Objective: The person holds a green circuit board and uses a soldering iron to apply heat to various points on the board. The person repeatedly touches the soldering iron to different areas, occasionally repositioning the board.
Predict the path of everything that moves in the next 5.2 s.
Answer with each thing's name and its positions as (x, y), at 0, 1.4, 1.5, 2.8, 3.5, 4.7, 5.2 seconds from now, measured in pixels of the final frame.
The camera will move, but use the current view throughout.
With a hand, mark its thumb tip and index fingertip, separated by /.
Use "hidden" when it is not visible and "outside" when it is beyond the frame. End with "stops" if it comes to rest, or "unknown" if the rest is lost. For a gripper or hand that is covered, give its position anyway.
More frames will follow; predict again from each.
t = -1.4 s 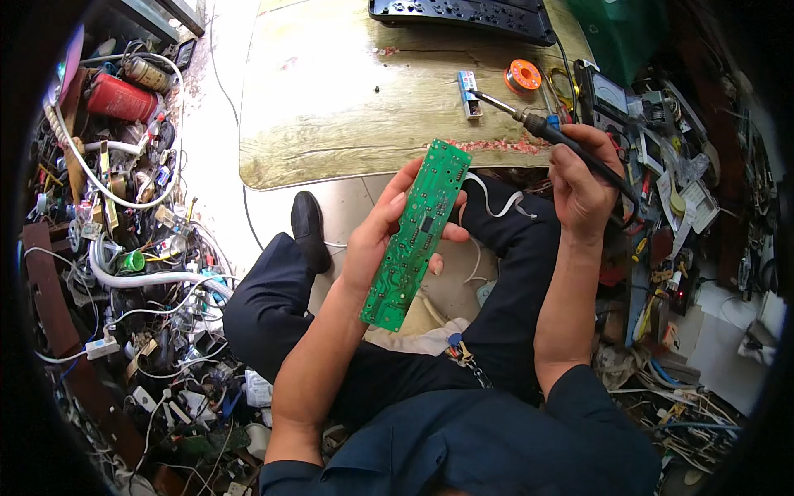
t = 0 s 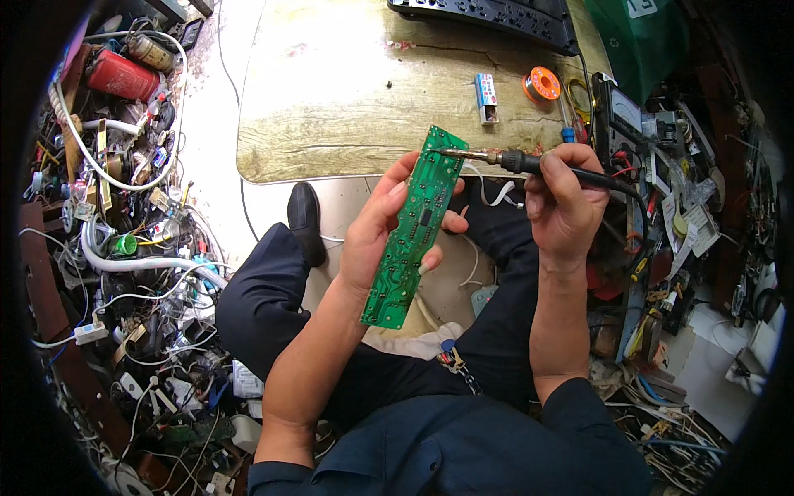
black-handled soldering iron: (527, 164) (520, 155) (520, 156) (517, 154) (517, 154) (527, 157) (519, 183)
right hand: (550, 158)/(550, 157) (544, 148)/(543, 150) (544, 147)/(543, 150) (544, 146)/(541, 151) (545, 147)/(544, 150) (555, 154)/(553, 154) (525, 196)/(546, 178)

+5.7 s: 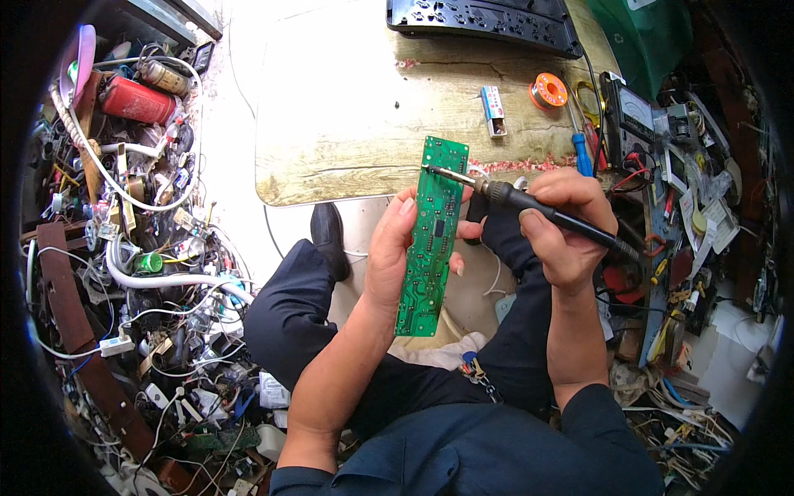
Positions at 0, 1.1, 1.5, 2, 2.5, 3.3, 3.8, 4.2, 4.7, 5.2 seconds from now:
green circuit board: (432, 237) (432, 238) (432, 237) (432, 237) (431, 236) (432, 235) (431, 234) (435, 230) (442, 222) (444, 219)
left hand: (403, 196)/(437, 176) (406, 198)/(437, 178) (407, 197)/(438, 177) (405, 198)/(441, 183) (404, 197)/(440, 184) (402, 196)/(429, 174) (397, 193)/(438, 175) (398, 190)/(439, 172) (405, 189)/(439, 161) (406, 189)/(440, 159)

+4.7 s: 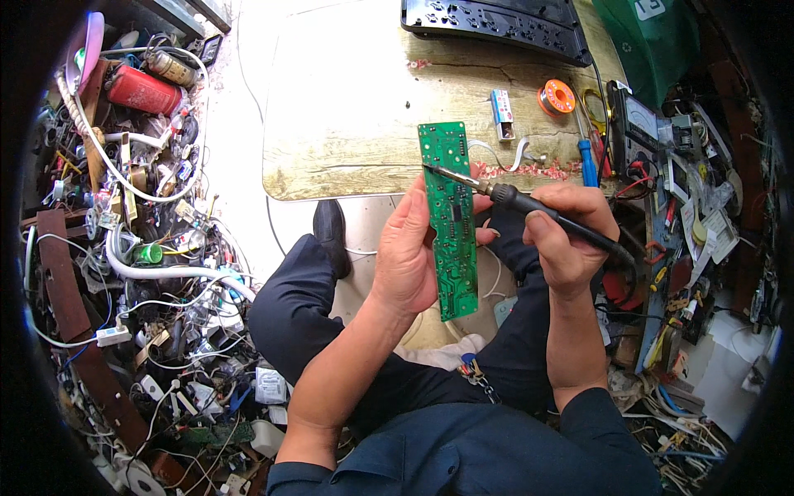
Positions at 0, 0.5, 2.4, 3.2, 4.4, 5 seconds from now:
left hand: (415, 188)/(449, 161) (416, 187)/(450, 159) (421, 187)/(447, 154) (426, 183)/(444, 150) (401, 172)/(456, 155) (395, 166)/(463, 182)
right hand: (529, 218)/(548, 198) (537, 219)/(554, 199) (544, 206)/(556, 190) (545, 202)/(557, 189) (535, 206)/(548, 190) (537, 221)/(554, 203)

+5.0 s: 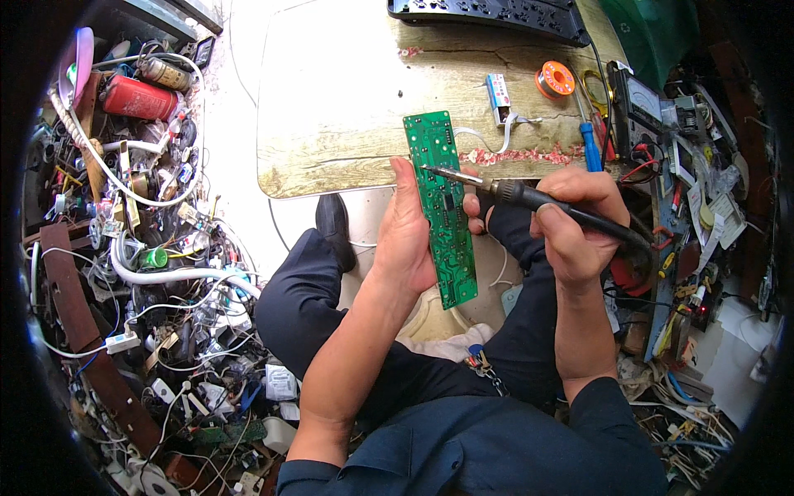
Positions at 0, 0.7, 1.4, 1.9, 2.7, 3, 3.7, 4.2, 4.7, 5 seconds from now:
black-handled soldering iron: (527, 198) (513, 198) (512, 198) (520, 189) (513, 185) stops
left hand: (389, 158)/(460, 171) (391, 156)/(455, 173) (396, 156)/(455, 168) (396, 140)/(457, 154) (402, 138)/(457, 152) (402, 139)/(455, 154) (407, 140)/(446, 135) (406, 140)/(435, 133) (409, 142)/(439, 136) (411, 146)/(435, 127)
right hand: (537, 209)/(554, 190) (521, 217)/(543, 193) (519, 216)/(541, 195) (522, 208)/(547, 185) (513, 202)/(536, 180) stops

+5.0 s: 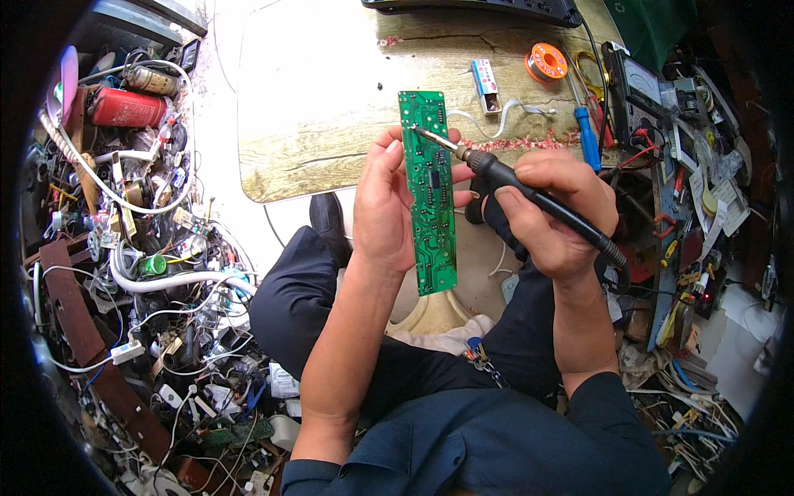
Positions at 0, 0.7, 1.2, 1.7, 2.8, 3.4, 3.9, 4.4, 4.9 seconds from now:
black-handled soldering iron: (504, 176) (503, 176) (503, 175) (505, 174) (507, 177) (506, 178) (500, 182) (523, 186) (499, 197)
left hand: (393, 142)/(418, 120) (394, 142)/(414, 124) (396, 143)/(415, 129) (402, 141)/(416, 126) (391, 132)/(423, 130) (391, 128)/(422, 128) (382, 126)/(421, 127) (375, 118)/(428, 126) (402, 134)/(434, 135)
right hand: (505, 194)/(526, 172) (505, 193)/(527, 171) (507, 190)/(525, 171) (507, 190)/(526, 168) (509, 196)/(531, 172) (510, 199)/(532, 175) (503, 204)/(526, 177) (524, 211)/(554, 182) (500, 219)/(525, 197)

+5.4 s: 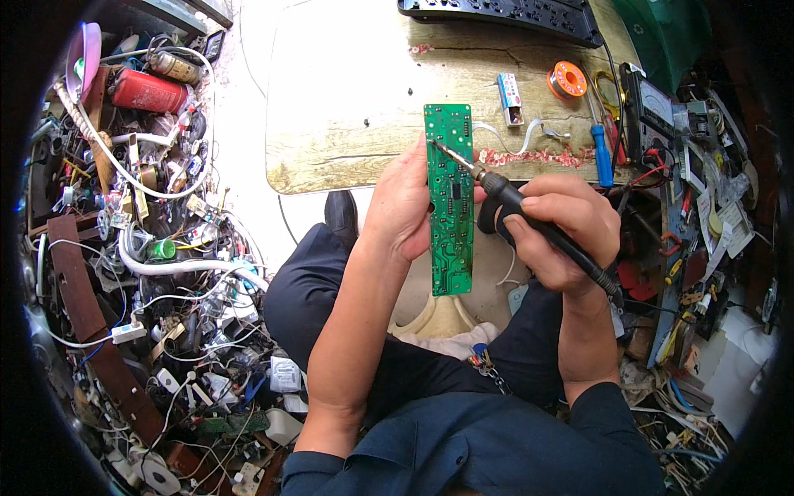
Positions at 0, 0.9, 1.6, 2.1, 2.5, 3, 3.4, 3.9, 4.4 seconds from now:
right hand: (511, 221)/(532, 202) (513, 219)/(532, 200) (522, 219)/(554, 198) (508, 220)/(528, 198) (509, 218)/(528, 196) (511, 219)/(530, 197) (521, 224)/(547, 201) (513, 219)/(533, 197) (516, 219)/(536, 197)

